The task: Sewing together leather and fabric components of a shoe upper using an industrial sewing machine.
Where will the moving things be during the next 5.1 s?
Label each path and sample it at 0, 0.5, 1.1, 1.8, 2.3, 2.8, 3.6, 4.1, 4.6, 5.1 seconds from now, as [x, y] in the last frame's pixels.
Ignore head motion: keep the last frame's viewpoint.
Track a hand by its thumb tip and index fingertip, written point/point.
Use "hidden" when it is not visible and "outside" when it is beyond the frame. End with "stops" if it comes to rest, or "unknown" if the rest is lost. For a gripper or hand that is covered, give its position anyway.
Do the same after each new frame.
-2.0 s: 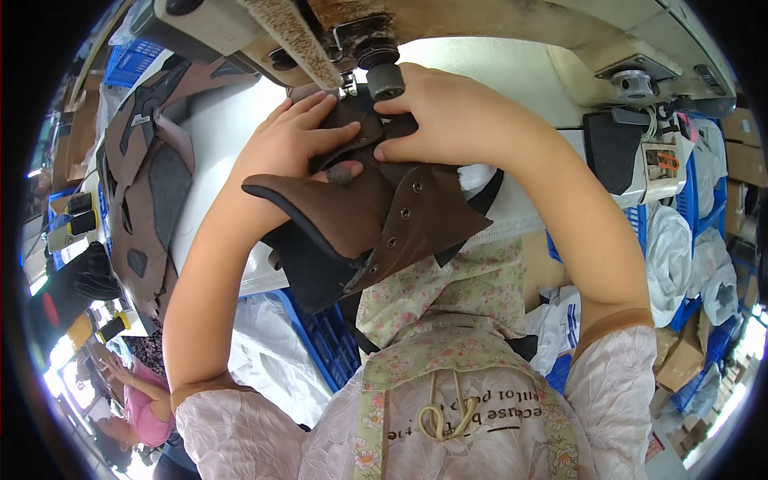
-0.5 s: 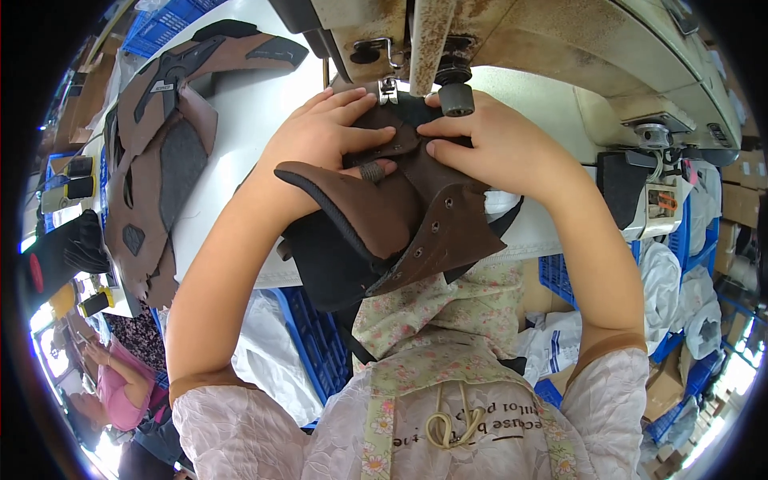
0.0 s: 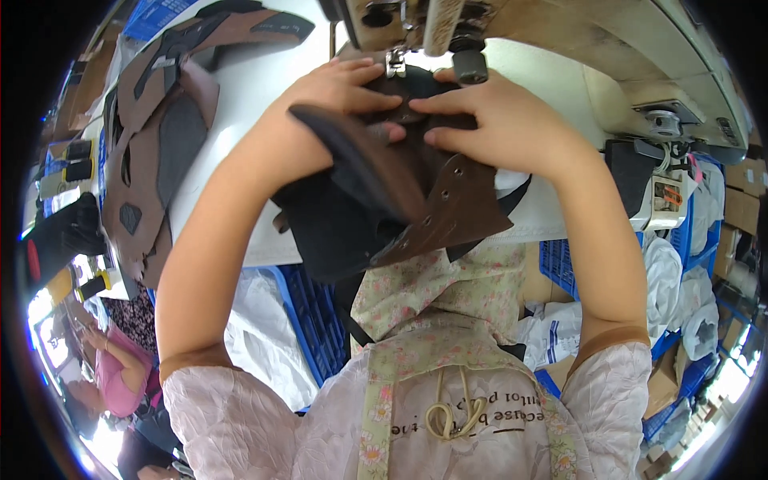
brown leather shoe upper with eyelets: [386, 174] [364, 160] [380, 153] [369, 157] [364, 160] [368, 157] [369, 163] [365, 164] [362, 158] [369, 155]
curved black trim strip: [514, 198] [516, 194] [514, 186] [498, 193] stops
left hand: [381, 130]/[386, 94] [339, 211]/[337, 184] [353, 166]/[346, 164] [300, 204]/[287, 201] [279, 197]/[312, 175] [332, 198]/[352, 183] [331, 196]/[346, 160] [299, 189]/[298, 160] [246, 222]/[234, 174] [316, 192]/[319, 149]
right hand: [435, 138]/[424, 104] [439, 134]/[426, 104] [432, 132]/[418, 100] [417, 138]/[409, 105] [414, 166]/[410, 111] [422, 158]/[409, 109] [417, 161]/[407, 110] [420, 158]/[405, 108] [425, 154]/[406, 107] [425, 152]/[409, 107]

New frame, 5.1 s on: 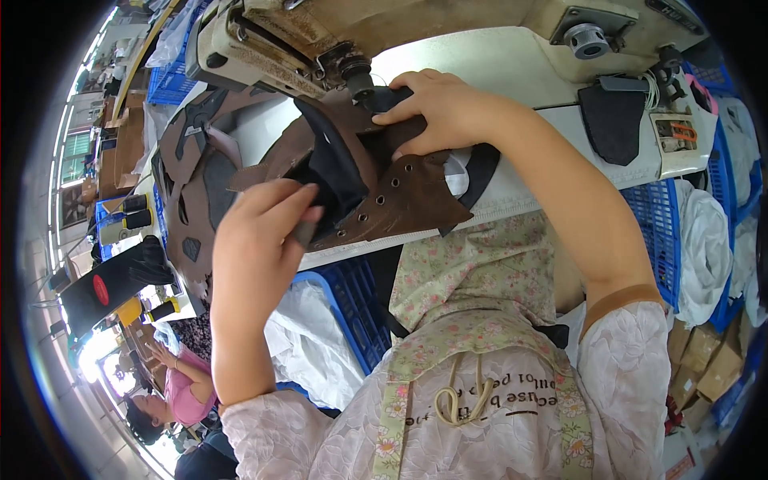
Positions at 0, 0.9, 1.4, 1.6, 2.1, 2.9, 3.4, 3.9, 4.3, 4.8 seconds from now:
brown leather shoe upper with eyelets: [348, 170] [351, 175] [356, 174] [354, 180] [361, 185] [367, 182] [367, 179] [362, 174] [349, 171] [295, 166]
curved black trim strip: [480, 172] [476, 180] [472, 185] [471, 185] [473, 188] [472, 188] [471, 186] [468, 184] [459, 188] [458, 183]
left hand: [306, 205]/[300, 176] [301, 214]/[297, 185] [298, 210]/[290, 196] [316, 161]/[301, 127] [353, 206]/[351, 150] [361, 205]/[355, 146] [358, 199]/[356, 142] [351, 192]/[352, 139] [334, 187]/[336, 129] [400, 180]/[376, 146]
right hand: [403, 156]/[382, 123] [404, 160]/[380, 125] [400, 164]/[378, 127] [401, 165]/[377, 127] [400, 169]/[382, 123] [401, 164]/[386, 117] [399, 158]/[384, 115] [395, 154]/[384, 110] [384, 150]/[379, 107] [383, 139]/[378, 108]

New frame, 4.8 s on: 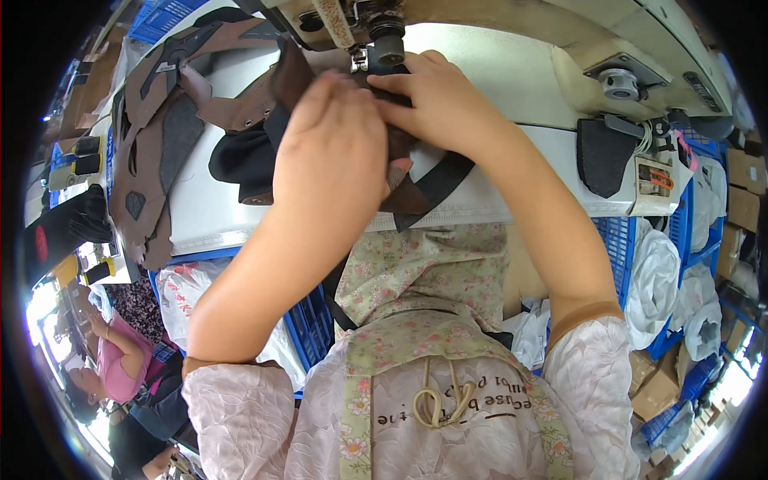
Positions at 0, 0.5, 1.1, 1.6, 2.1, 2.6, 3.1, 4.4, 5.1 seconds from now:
brown leather shoe upper with eyelets: [278, 120] [302, 132] [304, 129] [296, 127] [296, 129] [295, 125] [288, 112] [283, 103] [286, 104]
curved black trim strip: [444, 178] [458, 158] [460, 157] [453, 161] [452, 163] [451, 166] [438, 163] [414, 166] [413, 163]
left hand: [392, 161]/[379, 118] [389, 150]/[378, 96] [394, 125]/[391, 89] [390, 122]/[386, 100] [382, 128]/[388, 98] [384, 124]/[388, 97] [373, 117]/[383, 93] [366, 129]/[378, 98] [374, 134]/[375, 105]
right hand: [379, 114]/[381, 82] [418, 79]/[396, 67] [411, 77]/[402, 68] [401, 80]/[397, 67] [397, 82]/[393, 67] [399, 86]/[396, 78] [403, 86]/[394, 76] [399, 95]/[396, 84] [430, 88]/[391, 72]

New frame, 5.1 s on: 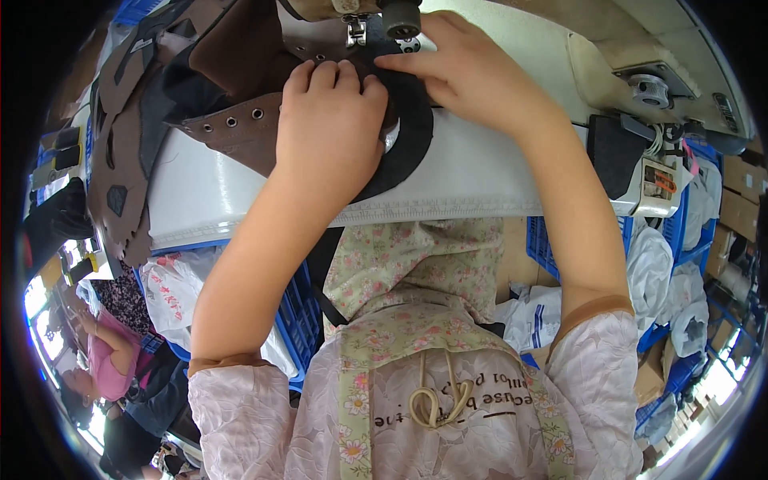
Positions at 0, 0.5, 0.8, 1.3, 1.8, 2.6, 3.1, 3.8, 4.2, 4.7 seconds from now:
brown leather shoe upper with eyelets: [264, 84] [258, 83] [257, 80] [254, 80] [253, 77] [258, 76] [259, 71] [259, 65] stops
curved black trim strip: [408, 150] [405, 148] [399, 149] [396, 150] [398, 151] [402, 153] [400, 146] [390, 140] stops
left hand: [365, 116]/[367, 84] [356, 104]/[361, 71] [348, 106]/[365, 77] [334, 115]/[366, 76] [328, 117]/[369, 77] [342, 117]/[376, 83] [345, 112]/[379, 79] [358, 102]/[372, 80] [329, 102]/[358, 78] [333, 100]/[367, 79]
right hand: [431, 66]/[387, 47] [413, 83]/[386, 69] stops

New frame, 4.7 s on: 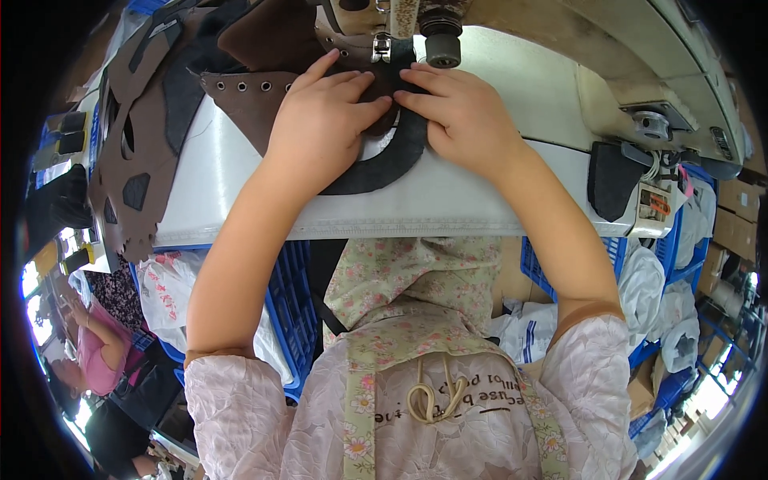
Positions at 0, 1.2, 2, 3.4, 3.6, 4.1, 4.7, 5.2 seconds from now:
brown leather shoe upper with eyelets: [276, 70] [277, 57] [266, 41] [277, 22] [276, 24] [274, 22] stops
curved black trim strip: [401, 156] [386, 148] [377, 135] [362, 125] [360, 124] [358, 117] [358, 114] [354, 109]
left hand: [350, 115]/[383, 97] [338, 107]/[374, 94] [325, 91]/[365, 80] [306, 87]/[353, 76] [306, 88]/[355, 77] [308, 91]/[355, 81] [308, 87]/[357, 78] [308, 81]/[353, 71]
right hand: [428, 116]/[402, 96] [419, 116]/[402, 100] [413, 111]/[388, 89] [396, 142]/[387, 127] [395, 143]/[384, 128] [386, 142]/[379, 126] [387, 138]/[380, 118] [387, 132]/[380, 115]

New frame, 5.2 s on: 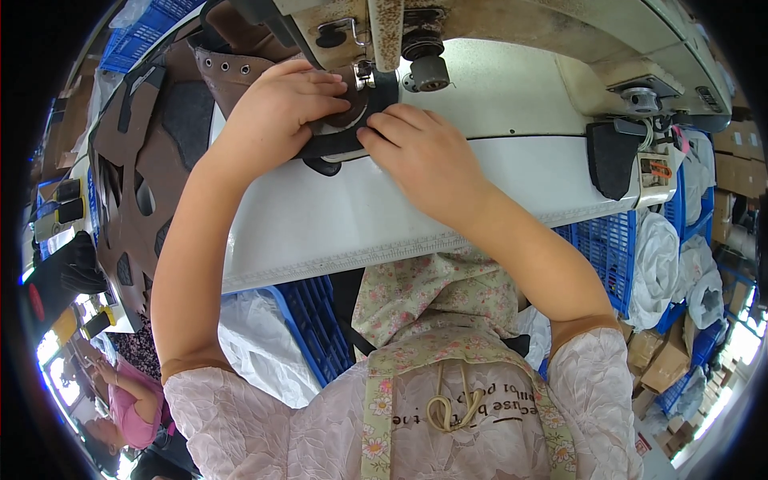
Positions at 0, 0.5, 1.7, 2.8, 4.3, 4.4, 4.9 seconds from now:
brown leather shoe upper with eyelets: [250, 60] [249, 59] [242, 61] [239, 67] [235, 73] [234, 73] [237, 79]
curved black trim strip: [348, 139] [344, 130] [343, 127] [352, 116] stops
left hand: [296, 118]/[339, 101] [300, 109]/[346, 91] [293, 111]/[334, 97] [306, 111]/[345, 94] [314, 110]/[342, 94] [319, 109]/[338, 97] [326, 109]/[340, 95]
right hand: [385, 156]/[375, 140] [385, 143]/[377, 128] [385, 138]/[381, 121] [395, 124]/[391, 108] [392, 121]/[376, 100] stops

